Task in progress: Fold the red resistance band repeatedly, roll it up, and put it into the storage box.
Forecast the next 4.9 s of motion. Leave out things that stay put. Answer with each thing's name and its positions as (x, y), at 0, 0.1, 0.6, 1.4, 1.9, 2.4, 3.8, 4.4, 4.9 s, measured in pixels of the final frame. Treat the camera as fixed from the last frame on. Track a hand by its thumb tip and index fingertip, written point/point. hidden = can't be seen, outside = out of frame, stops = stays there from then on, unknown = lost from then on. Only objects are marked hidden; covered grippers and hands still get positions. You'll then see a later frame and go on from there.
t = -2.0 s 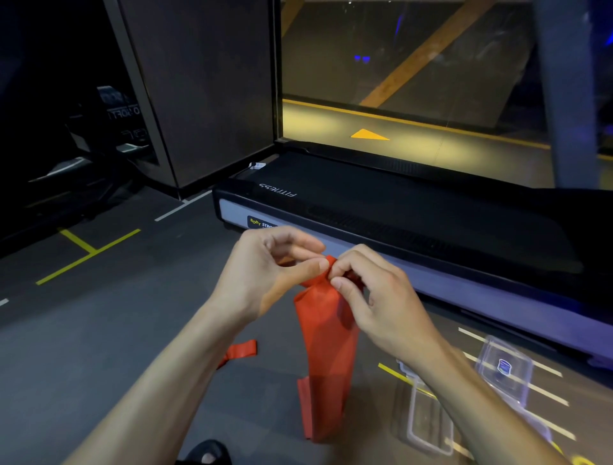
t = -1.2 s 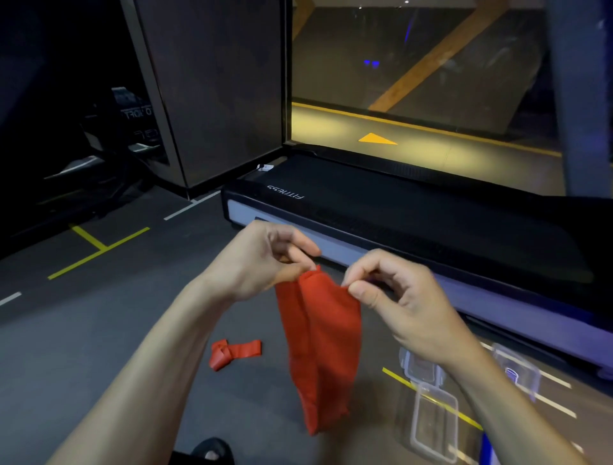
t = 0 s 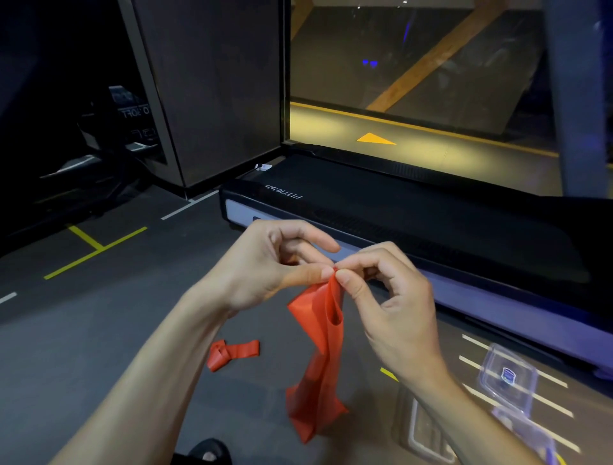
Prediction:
long red resistance band: (324, 350) (324, 350) (328, 348) (340, 338) (334, 299) (351, 236) (392, 270) (375, 283) (391, 291)
left hand: (329, 273)/(333, 251) (330, 273)/(334, 250) (335, 270)/(338, 250) (343, 254)/(338, 221) (349, 209)/(333, 156) outside outside outside (425, 111)/(406, 66)
right hand: (340, 270)/(339, 272) (341, 270)/(342, 269) (343, 268)/(344, 263) (373, 229)/(373, 231) (372, 166)/(375, 167) outside outside outside outside

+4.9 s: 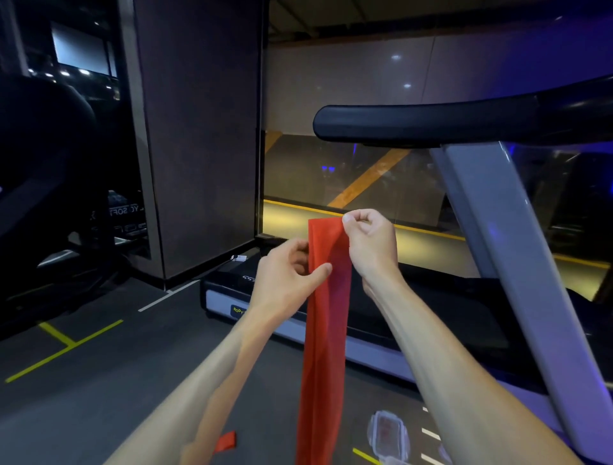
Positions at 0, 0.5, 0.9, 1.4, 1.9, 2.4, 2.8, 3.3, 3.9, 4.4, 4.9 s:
long red resistance band: (326, 340) (325, 341) (322, 343) (323, 341) (331, 341) (336, 339) (336, 339) (334, 338) (322, 336) (307, 356) (305, 358)
left hand: (330, 265)/(323, 248) (324, 314)/(322, 315) (323, 329)/(324, 322) (316, 327)/(324, 324) (329, 327)/(332, 316) (331, 319)/(332, 317) (322, 324)/(329, 326) (316, 315)/(322, 322) (319, 307)/(318, 305) (308, 313)/(319, 307) (307, 309)/(313, 305)
right hand: (350, 213)/(346, 222) (346, 205)/(341, 212) (350, 207)/(346, 214) (358, 205)/(353, 211) (359, 202)/(355, 209) (359, 202)/(356, 208) (363, 203)/(360, 210) (375, 207)/(370, 212) (378, 245)/(378, 251) (347, 306)/(346, 311) (339, 281)/(331, 286)

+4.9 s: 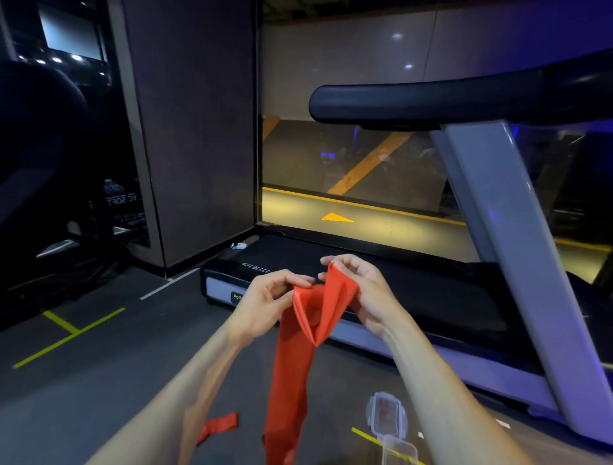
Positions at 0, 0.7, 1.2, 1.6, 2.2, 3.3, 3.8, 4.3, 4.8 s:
long red resistance band: (299, 340) (323, 333) (315, 343) (309, 333) (313, 324) (326, 358) (324, 337) (325, 324) (329, 333)
left hand: (301, 292)/(307, 287) (313, 304)/(311, 299) (314, 326)/(295, 335) (305, 325)/(291, 329) (300, 325)/(299, 324) (286, 309)/(293, 293) (306, 296)/(316, 283) (313, 297)/(323, 285) (289, 291)/(301, 280)
right hand: (332, 263)/(324, 268) (333, 242)/(329, 248) (330, 248)/(325, 252) (327, 247)/(323, 250) (338, 239)/(335, 241) (340, 332)/(338, 333) (346, 285)/(344, 289) (344, 281)/(341, 284) (333, 274)/(330, 276)

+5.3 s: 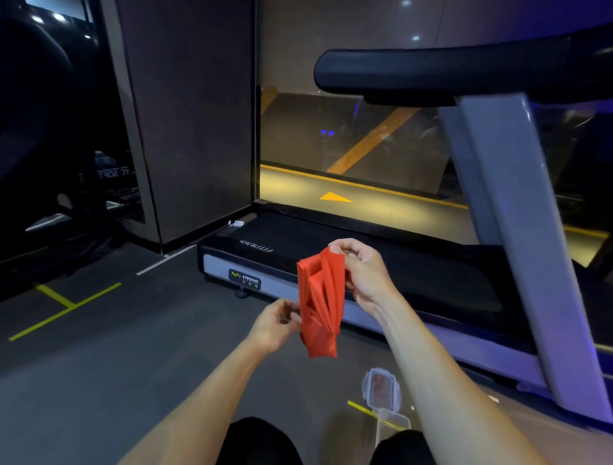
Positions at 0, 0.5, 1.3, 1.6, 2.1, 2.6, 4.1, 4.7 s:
long red resistance band: (321, 299) (319, 311) (306, 322) (306, 326) (306, 323) (305, 333) (314, 312) (323, 311)
left hand: (295, 321)/(298, 316) (310, 348)/(310, 330) (294, 339)/(290, 338) (288, 342)/(284, 344) (271, 355)/(268, 354) (282, 354)/(278, 347) (285, 364)/(290, 356) (310, 364)/(311, 361)
right hand: (331, 249)/(330, 251) (326, 271)/(325, 272) (321, 290)/(321, 289) (323, 293)/(323, 293) (322, 288)/(322, 288) (320, 292)/(321, 291) (334, 273)/(333, 274) (336, 272)/(335, 273)

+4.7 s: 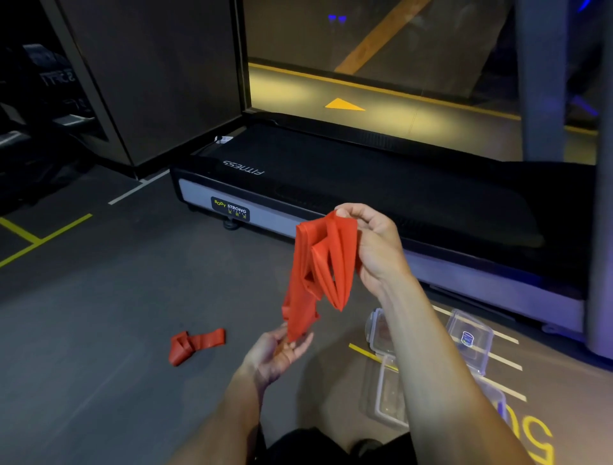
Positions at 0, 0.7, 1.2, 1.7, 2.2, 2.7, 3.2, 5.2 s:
long red resistance band: (316, 267) (312, 264) (308, 272) (307, 292) (303, 283) (310, 281) (309, 287) (304, 289)
left hand: (300, 329)/(302, 324) (272, 327)/(271, 318) (277, 318)/(286, 319) (287, 301)/(297, 304) (268, 329)/(272, 328) (279, 328)/(278, 327) (286, 325)/(294, 320) (302, 331)/(304, 323)
right hand: (336, 212)/(335, 213) (337, 221)/(341, 214) (321, 217)/(319, 218) (317, 249)/(316, 250) (325, 233)/(323, 234) (318, 231)/(318, 232) (319, 235)/(319, 235) (313, 240)/(314, 238)

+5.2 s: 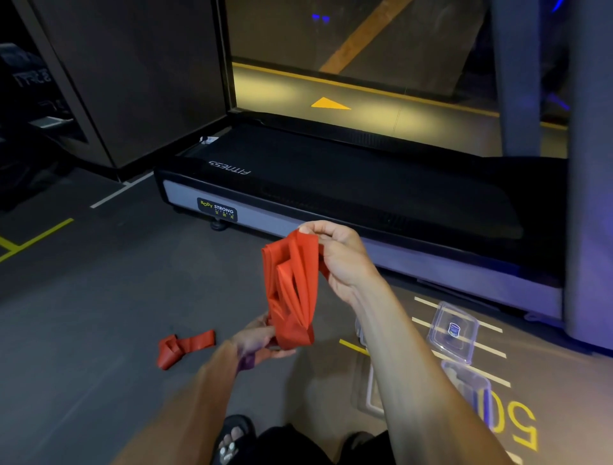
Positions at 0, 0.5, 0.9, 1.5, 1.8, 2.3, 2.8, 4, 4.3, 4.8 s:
long red resistance band: (291, 286) (289, 296) (282, 296) (287, 286) (297, 287) (294, 290) (294, 288) (294, 288) (295, 279) (286, 265)
left hand: (291, 328)/(293, 320) (288, 340)/(293, 335) unknown
right hand: (297, 235)/(298, 234) (291, 240)/(292, 240) (281, 240)/(283, 240) (299, 236)/(300, 235) (320, 240)/(320, 239) (310, 244)/(311, 238) (307, 248)/(306, 242) (305, 248)/(301, 241) (318, 248)/(305, 236) (296, 238)/(293, 235)

